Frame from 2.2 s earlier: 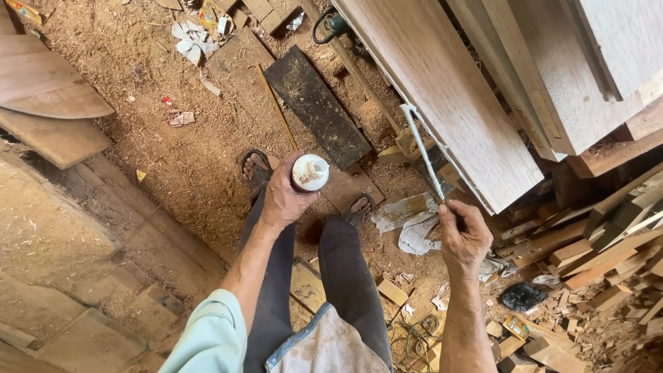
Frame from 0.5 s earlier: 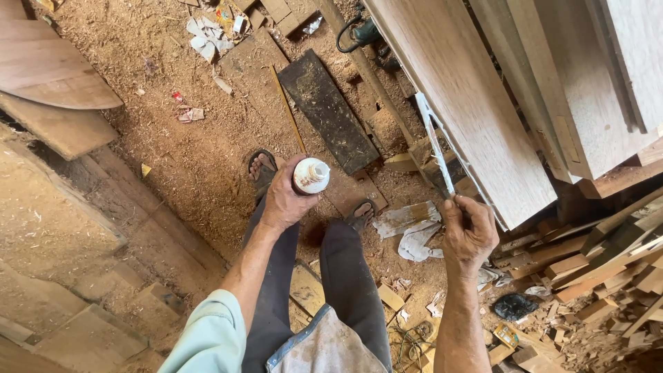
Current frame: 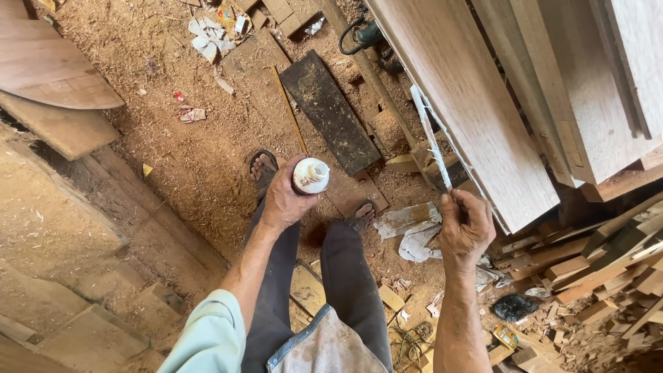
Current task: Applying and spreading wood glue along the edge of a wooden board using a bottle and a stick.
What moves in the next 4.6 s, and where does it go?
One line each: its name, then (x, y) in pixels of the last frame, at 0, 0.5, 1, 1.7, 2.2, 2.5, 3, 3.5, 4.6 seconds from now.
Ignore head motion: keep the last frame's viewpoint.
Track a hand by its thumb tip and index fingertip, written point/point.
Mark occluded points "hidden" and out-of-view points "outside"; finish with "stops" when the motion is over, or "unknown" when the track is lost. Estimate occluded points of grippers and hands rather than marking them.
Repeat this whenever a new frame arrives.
thin glue-coated stick: (432, 139) (438, 150) (431, 142) (430, 127) (431, 115) (419, 124) (432, 119) (428, 118) (432, 125)
right hand: (445, 196)/(455, 195) (451, 205)/(459, 204) (444, 197)/(453, 196) (444, 184)/(453, 183) (444, 175)/(453, 173) (438, 181)/(442, 179) (445, 178)/(453, 174) (444, 177)/(451, 173) (446, 181)/(447, 177)

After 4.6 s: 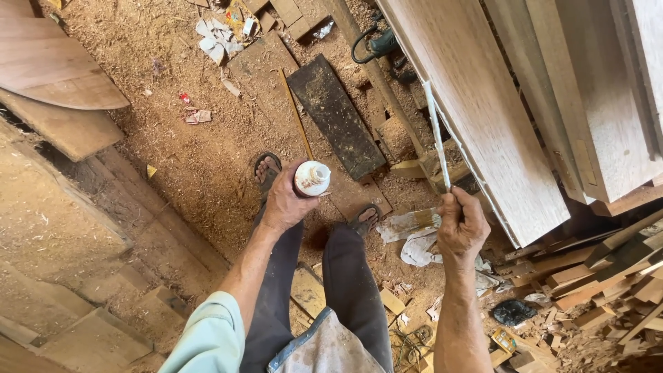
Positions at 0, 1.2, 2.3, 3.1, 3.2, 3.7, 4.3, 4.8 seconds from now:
white glue bottle: (311, 179) (309, 180) (307, 199) (301, 204) (300, 202) (320, 177) (315, 148) (310, 143)
thin glue-coated stick: (438, 138) (421, 134) (342, 220) (339, 221) (336, 228) (389, 224) (378, 190) (412, 159)
left hand: (317, 202)/(306, 161) (317, 203)/(304, 163) (294, 212)/(315, 185) (285, 216)/(310, 189) (287, 214)/(313, 189) (308, 195)/(332, 159) (315, 169)/(319, 124) (308, 166)/(311, 121)
right hand: (450, 194)/(451, 190) (441, 190)/(439, 186) (343, 227)/(349, 229) (344, 233)/(341, 227) (344, 238)/(339, 232) (426, 261)/(423, 253) (409, 234)/(411, 231) (429, 213)/(433, 213)

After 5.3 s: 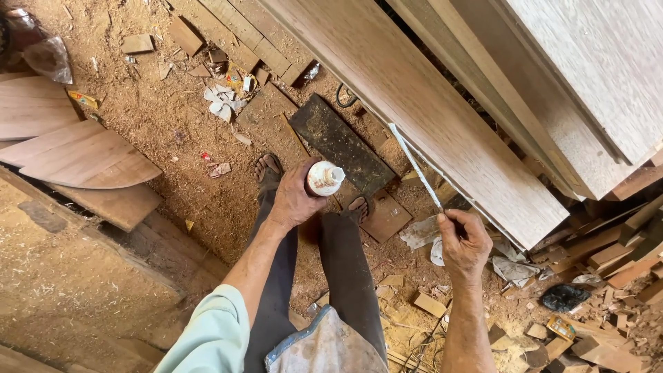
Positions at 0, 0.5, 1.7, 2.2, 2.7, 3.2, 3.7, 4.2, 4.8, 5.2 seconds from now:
white glue bottle: (323, 179) (321, 180) (317, 179) (317, 178) (315, 174) (320, 197) (329, 204) (315, 183) (316, 169) (310, 168)
thin glue-coated stick: (417, 170) (418, 164) (404, 150) (401, 141) (382, 183) (366, 215) (369, 221) (373, 212) (377, 196) (398, 165)
left hand: (324, 201)/(319, 161) (323, 201)/(318, 162) (320, 201)/(313, 161) (318, 200)/(312, 161) (320, 190)/(308, 154) (314, 210)/(330, 178) (321, 217)/(336, 191) (311, 198)/(323, 164) (320, 190)/(313, 149) (321, 190)/(306, 151)
right hand: (442, 216)/(448, 216) (441, 212)/(449, 212) (431, 198)/(439, 197) (426, 192)/(434, 192) (425, 221)/(428, 218) (380, 225)/(381, 221) (372, 229)/(374, 227) (403, 231)/(402, 230) (420, 232)/(421, 228) (427, 213)/(430, 208)

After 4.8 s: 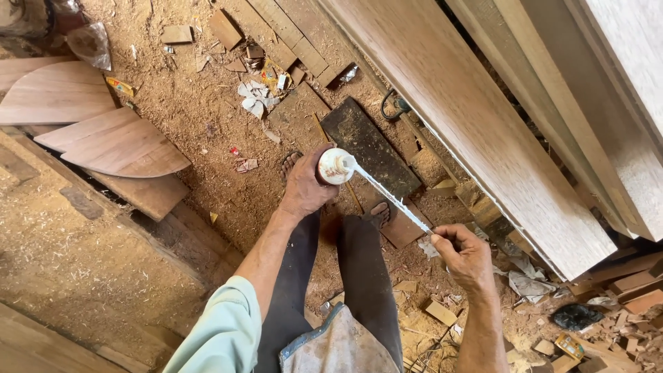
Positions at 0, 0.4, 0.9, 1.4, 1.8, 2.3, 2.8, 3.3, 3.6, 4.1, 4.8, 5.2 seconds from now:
white glue bottle: (334, 167) (328, 166) (327, 170) (327, 172) (327, 173) (325, 173) (322, 171) (324, 172) (323, 172) (320, 173) (315, 167) (325, 162)
thin glue-coated stick: (394, 199) (419, 169) (434, 159) (435, 158) (434, 151) (426, 139) (429, 136) (433, 144) (423, 131) (420, 117) (428, 149) (438, 185)
left hand: (336, 189)/(332, 147) (337, 189)/(324, 148) (334, 193)/(323, 153) (333, 194)/(323, 154) (332, 195)/(322, 154) (330, 195)/(321, 154) (328, 195)/(318, 154) (328, 195)/(318, 155) (327, 195)/(318, 154) (324, 195)/(314, 156) (324, 192)/(311, 149) (334, 185)/(322, 142)
right hand: (435, 239)/(436, 235) (445, 220)/(448, 216) (455, 214)/(460, 210) (456, 213)/(462, 211) (455, 207)/(462, 205) (449, 196)/(458, 193) (450, 194)/(459, 192) (455, 198)/(463, 197) (446, 188)/(454, 186) (445, 176)/(450, 174) (448, 205)/(453, 203) (455, 234)/(458, 230)

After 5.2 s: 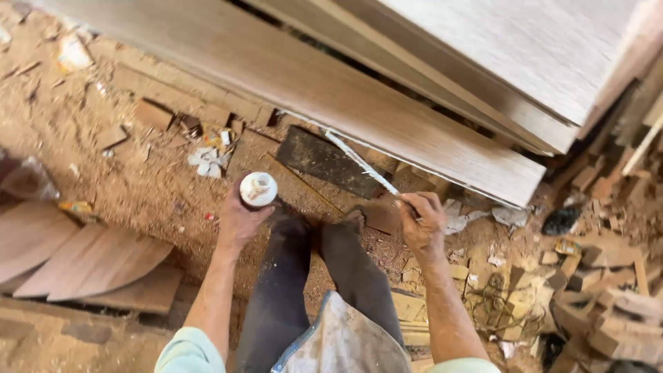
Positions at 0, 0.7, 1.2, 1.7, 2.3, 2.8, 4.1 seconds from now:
white glue bottle: (258, 191) (282, 200) (291, 203) (276, 212) (255, 190) (246, 175) (243, 182)
thin glue-coated stick: (364, 165) (347, 213) (331, 207) (311, 219) (327, 205) (321, 186) (335, 141)
left hand: (274, 207)/(249, 174) (283, 219)/(281, 179) (289, 214)/(294, 185) (267, 227)/(282, 185) (250, 209)/(255, 169) (250, 195)/(238, 155) (248, 204)/(230, 166)
right hand: (399, 201)/(399, 196) (387, 227)/(385, 224) (335, 211)/(336, 207) (316, 219)/(319, 223) (368, 220)/(366, 218) (367, 212)/(367, 207) (372, 176)/(376, 171)

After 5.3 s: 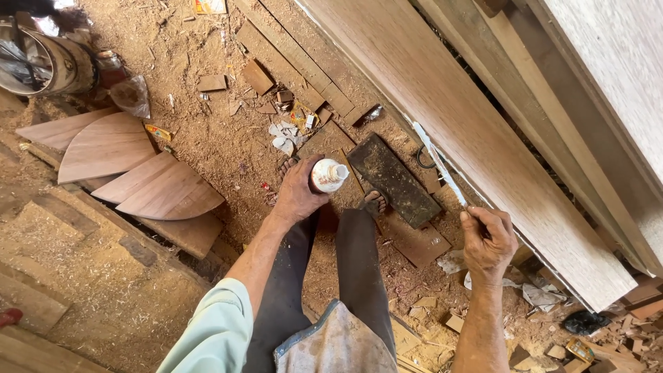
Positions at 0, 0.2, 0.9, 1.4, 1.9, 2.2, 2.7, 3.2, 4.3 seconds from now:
thin glue-coated stick: (440, 166) (436, 164) (419, 147) (415, 139) (412, 142) (408, 146) (401, 142) (404, 131) (378, 199)
left hand: (325, 198)/(323, 157) (326, 197)/(323, 157) (322, 196)/(320, 156) (319, 195)/(317, 154) (317, 194)/(315, 154) (317, 194)/(314, 154) (317, 193)/(313, 154) (315, 192)/(311, 153) (312, 189)/(309, 152)
right hand: (465, 212)/(472, 211) (463, 210)/(470, 209) (446, 195)/(453, 194) (443, 192)/(448, 190) (435, 192)/(436, 190) (432, 197)/(436, 192) (426, 192)/(428, 190) (428, 184)/(430, 181) (428, 226)/(425, 221)

